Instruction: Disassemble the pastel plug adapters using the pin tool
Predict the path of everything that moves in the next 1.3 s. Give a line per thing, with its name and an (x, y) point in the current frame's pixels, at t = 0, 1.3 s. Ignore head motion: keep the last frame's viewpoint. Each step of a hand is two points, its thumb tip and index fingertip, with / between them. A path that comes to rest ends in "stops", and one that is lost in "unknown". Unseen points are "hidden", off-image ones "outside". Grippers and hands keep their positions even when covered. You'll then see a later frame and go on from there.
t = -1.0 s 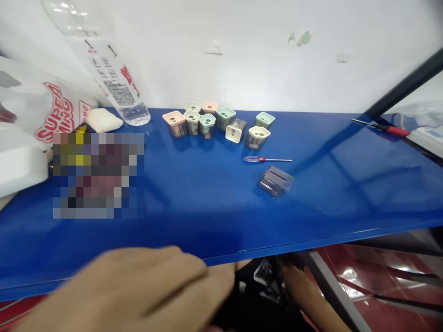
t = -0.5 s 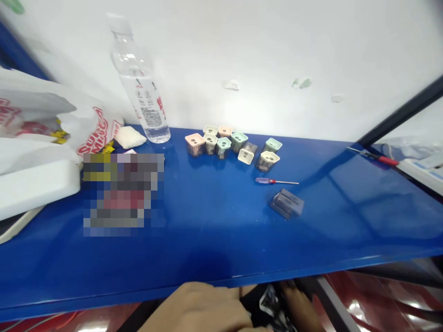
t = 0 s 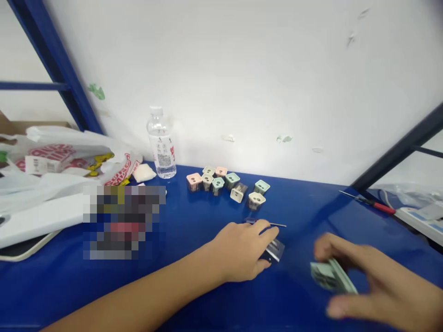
smoky clear square sharpener container: (273, 249) (219, 214)
small purple-handled screwdriver: (270, 223) (258, 224)
left hand: (269, 266)/(277, 235) (220, 216)/(234, 204)

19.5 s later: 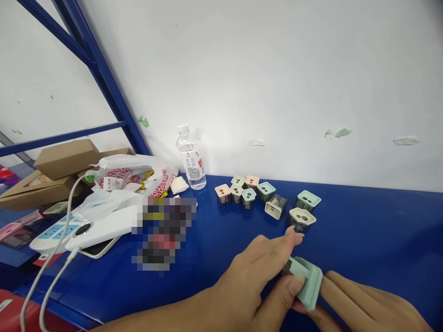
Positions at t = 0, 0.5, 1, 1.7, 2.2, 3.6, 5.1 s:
mint square sharpener lid with blades: (305, 280) (300, 274) (293, 271) (280, 255) (273, 254) (276, 273) (278, 251)
smoky clear square sharpener container: (270, 265) (270, 265) (270, 265) (270, 265) hidden (267, 280) (277, 267)
small purple-handled screwdriver: hidden hidden hidden (310, 258) (299, 261) hidden (294, 239)
left hand: (296, 288)/(303, 229) (307, 305)/(283, 261) (316, 306)/(282, 258) (296, 283)/(276, 246) (276, 267)/(281, 250) (292, 292)/(267, 273) (258, 227)/(245, 236)

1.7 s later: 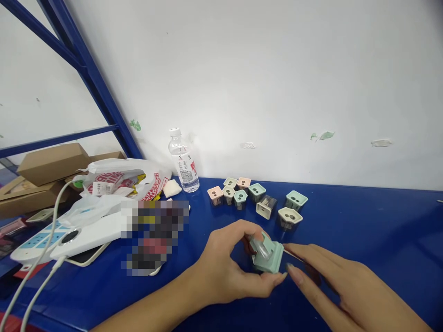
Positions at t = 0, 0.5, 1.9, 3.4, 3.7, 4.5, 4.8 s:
mint square sharpener lid with blades: (267, 254) (261, 253) (263, 271) (266, 251) (266, 251) (255, 227) (251, 226)
smoky clear square sharpener container: (249, 249) hidden (253, 278) (265, 266) (265, 266) (255, 241) (249, 237)
small purple-handled screwdriver: (294, 255) (285, 258) hidden (281, 238) (283, 248) (308, 221) (302, 221)
cream hexagonal sharpener lid with blades: (290, 215) (290, 215) (290, 215) (290, 215) (290, 215) (289, 216) (288, 223)
left hand: (281, 279)/(262, 245) (264, 266)/(267, 249) (277, 288)/(253, 271) (246, 228)/(236, 237) (214, 226)/(203, 241) (261, 249)/(249, 209) (257, 241)/(249, 224)
right hand: (292, 267)/(278, 257) (312, 270)/(290, 273) (288, 286)/(281, 305) (268, 237)/(284, 263) (260, 268)/(265, 238) (284, 230)/(290, 210) (279, 229)/(288, 227)

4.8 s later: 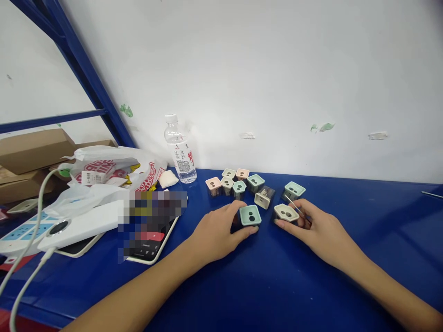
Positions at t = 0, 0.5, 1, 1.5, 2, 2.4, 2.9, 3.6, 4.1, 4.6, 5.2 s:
mint square sharpener lid with blades: (250, 215) (219, 202) (216, 202) (196, 185) (218, 185) (207, 186) stops
smoky clear square sharpener container: (248, 226) (221, 213) (218, 212) (198, 193) (217, 193) (210, 195) stops
small purple-handled screwdriver: (299, 210) (291, 225) (290, 226) (283, 226) (281, 226) (282, 230) (282, 234) (277, 250) (279, 221) (283, 230) (282, 236)
cream hexagonal sharpener lid with blades: (286, 212) (280, 233) (279, 232) (279, 237) (277, 238) (278, 240) (271, 245) (266, 262) (251, 220) (254, 208) (257, 216)
smoky clear hexagonal sharpener container: (283, 221) (292, 241) (291, 241) (288, 247) (286, 249) (276, 252) (285, 250) (287, 265) (275, 238) stops
pink square-lidded sharpener: (214, 186) (214, 186) (214, 186) (214, 186) (233, 190) (239, 192) stops
small cream hexagonal sharpener: (227, 185) (227, 185) (227, 185) (227, 185) (244, 183) stops
mint hexagonal sharpener: (239, 189) (239, 189) (239, 189) (239, 189) (252, 194) stops
left hand: (255, 229)/(248, 213) (218, 215)/(211, 207) (216, 215)/(209, 209) (199, 196)/(187, 193) (221, 194)/(209, 189) (211, 196)/(196, 187) (280, 267)/(272, 246) (265, 287)/(247, 264) (256, 229)/(255, 216) (266, 230)/(258, 197) (258, 230)/(260, 206)
right hand: (277, 218)/(285, 216) (275, 243)/(272, 227) (275, 243)/(270, 224) (271, 246)/(265, 230) (269, 247)/(263, 231) (271, 251)/(274, 239) (272, 258)/(262, 241) (278, 278)/(270, 264) (276, 239)/(269, 221) (291, 235)/(273, 233) (287, 241)/(281, 254)

